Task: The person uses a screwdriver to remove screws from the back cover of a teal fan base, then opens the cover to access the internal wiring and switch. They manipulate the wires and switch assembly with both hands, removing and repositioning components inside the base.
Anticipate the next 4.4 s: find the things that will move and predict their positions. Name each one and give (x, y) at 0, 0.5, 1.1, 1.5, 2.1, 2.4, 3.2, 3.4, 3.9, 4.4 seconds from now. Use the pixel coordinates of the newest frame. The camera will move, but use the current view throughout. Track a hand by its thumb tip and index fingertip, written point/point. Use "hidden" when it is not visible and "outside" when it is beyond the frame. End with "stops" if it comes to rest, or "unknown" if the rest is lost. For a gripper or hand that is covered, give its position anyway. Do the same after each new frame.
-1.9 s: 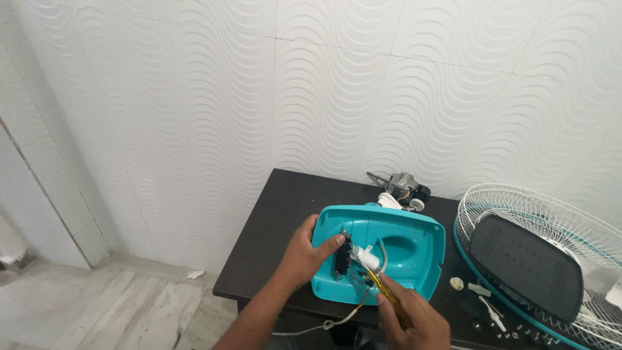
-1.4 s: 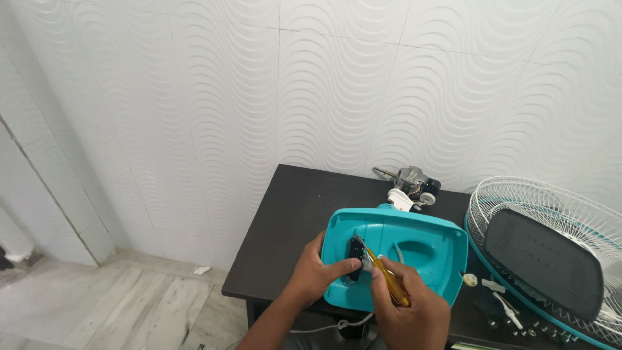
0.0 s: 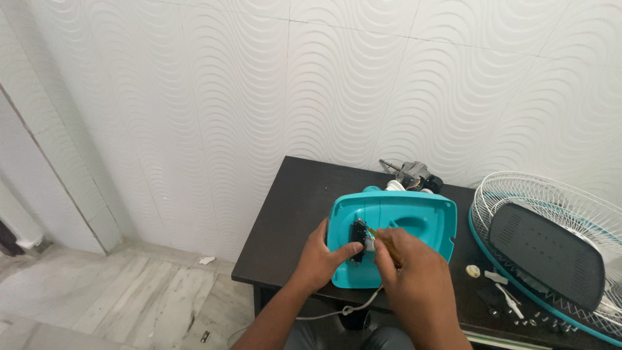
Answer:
right hand: (375, 242)/(379, 236) (371, 246)/(376, 242) (370, 249)/(375, 238) (378, 244)/(384, 238) (381, 243)/(384, 241) (381, 243)/(386, 244) (374, 243)/(381, 253) (373, 241)/(383, 257) (366, 245)/(378, 241) (367, 248)/(377, 239)

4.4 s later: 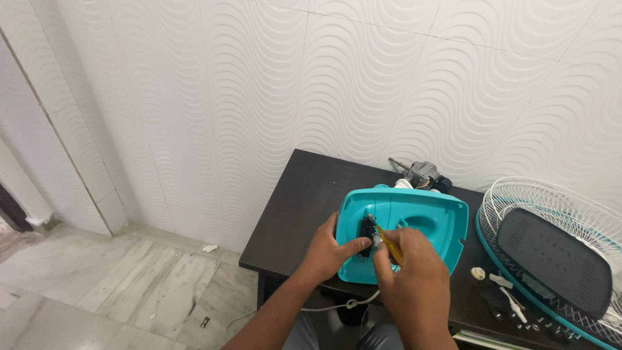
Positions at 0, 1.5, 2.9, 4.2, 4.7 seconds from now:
yellow-handled screwdriver: (387, 242) (389, 245) (390, 235) stops
left hand: (369, 243)/(356, 216) (370, 241)/(356, 213) (369, 241)/(355, 213) (369, 216)/(372, 205) (365, 214)/(368, 207)

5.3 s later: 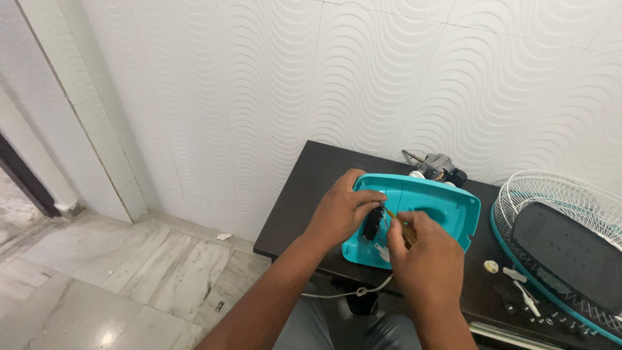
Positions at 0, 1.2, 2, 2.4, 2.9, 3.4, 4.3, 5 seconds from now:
yellow-handled screwdriver: (402, 226) (428, 247) (428, 240) (427, 238) (428, 237) (430, 241) (460, 285) (560, 320)
teal fan base: (411, 223) (416, 219) (417, 217) (417, 216) (418, 217) (421, 215) (411, 212) (411, 212)
black push-button switch assembly: (372, 222) (375, 222) hidden hidden hidden (383, 210) (375, 213) (375, 213)
left hand: (378, 205)/(383, 196) (384, 204)/(383, 196) (387, 200)/(380, 194) (386, 197)/(377, 186) (391, 190)/(378, 187) (398, 226)/(388, 220) (434, 279)/(429, 299) (375, 236)/(373, 237)
right hand: (393, 222)/(401, 218) (389, 261)/(411, 242) (385, 258)/(418, 232) (385, 257)/(416, 234) (387, 258)/(416, 234) (391, 258)/(421, 235) (436, 293)/(444, 287) (525, 321)/(530, 323)

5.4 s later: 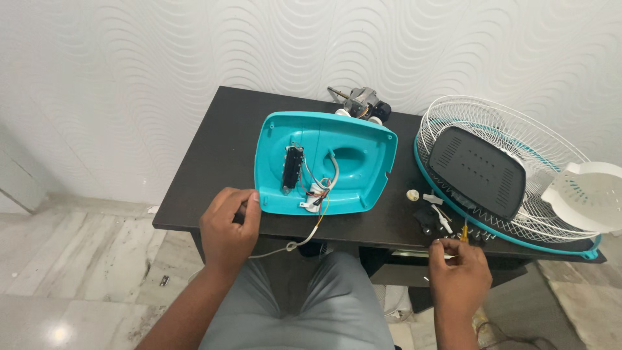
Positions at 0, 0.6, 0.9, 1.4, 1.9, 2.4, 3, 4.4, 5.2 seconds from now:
yellow-handled screwdriver: (465, 236) (466, 238) (430, 235) (356, 174) (352, 175) (348, 173) (346, 168) (356, 173) (413, 185)
left hand: (253, 196)/(254, 196) (256, 199)/(256, 200) (252, 186)/(235, 171) (241, 161)/(241, 154) (268, 171)/(271, 179) (274, 189)/(275, 169) (274, 194)/(276, 168) (247, 165)/(241, 165) (287, 202)/(267, 183)
right hand: (437, 244)/(442, 243) (438, 243)/(444, 243) (398, 243)/(406, 240) (319, 196)/(339, 173) (320, 190)/(337, 171) (311, 200)/(335, 169) (309, 197)/(332, 168) (328, 187)/(340, 172) (388, 188)/(397, 172)

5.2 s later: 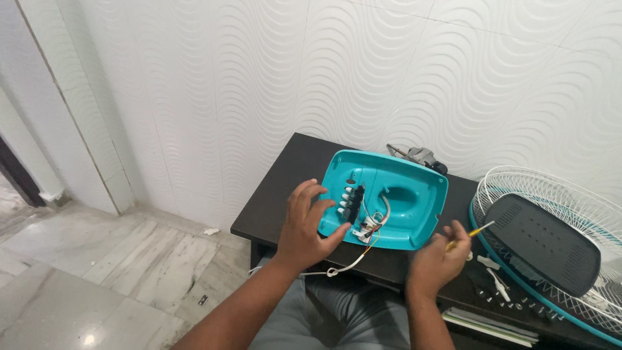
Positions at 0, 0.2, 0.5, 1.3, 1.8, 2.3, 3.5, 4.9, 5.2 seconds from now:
yellow-handled screwdriver: (467, 236) (446, 223) hidden hidden hidden hidden hidden hidden hidden
black push-button switch assembly: (354, 204) (355, 206) (351, 201) (349, 205) (346, 210) (358, 221) (371, 230) (366, 223) (367, 225)
left hand: (346, 227)/(333, 206) (347, 231)/(340, 212) (348, 231)/(343, 212) (352, 223)/(340, 191) (345, 223)/(345, 195) (349, 231)/(353, 202) (366, 250)/(361, 205) (361, 229)/(357, 212) (360, 238)/(361, 212)
right hand: (441, 235)/(451, 222) (440, 223)/(423, 232) (428, 216)/(412, 242) (374, 228)/(389, 213) (368, 231)/(376, 221) (375, 229)/(381, 231) (392, 225)/(380, 227) (376, 234)/(378, 211) (375, 236)/(378, 216)

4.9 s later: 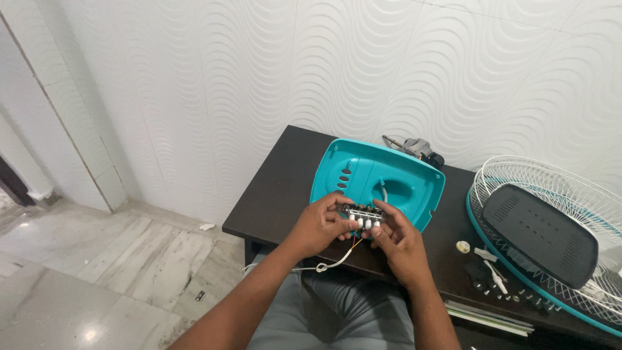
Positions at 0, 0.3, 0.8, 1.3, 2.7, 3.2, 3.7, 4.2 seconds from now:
left hand: (357, 223)/(352, 206) (357, 232)/(356, 206) (355, 232)/(356, 211) (351, 231)/(359, 208) (354, 233)/(358, 212) (347, 228)/(360, 208) (350, 232)/(361, 209) (351, 234)/(361, 208)
right hand: (372, 228)/(375, 204) (372, 230)/(375, 209) (361, 236)/(369, 212) (366, 235)/(373, 213) (360, 240)/(368, 211) (359, 238)/(370, 213) (394, 223)/(378, 209) (366, 237)/(371, 210)

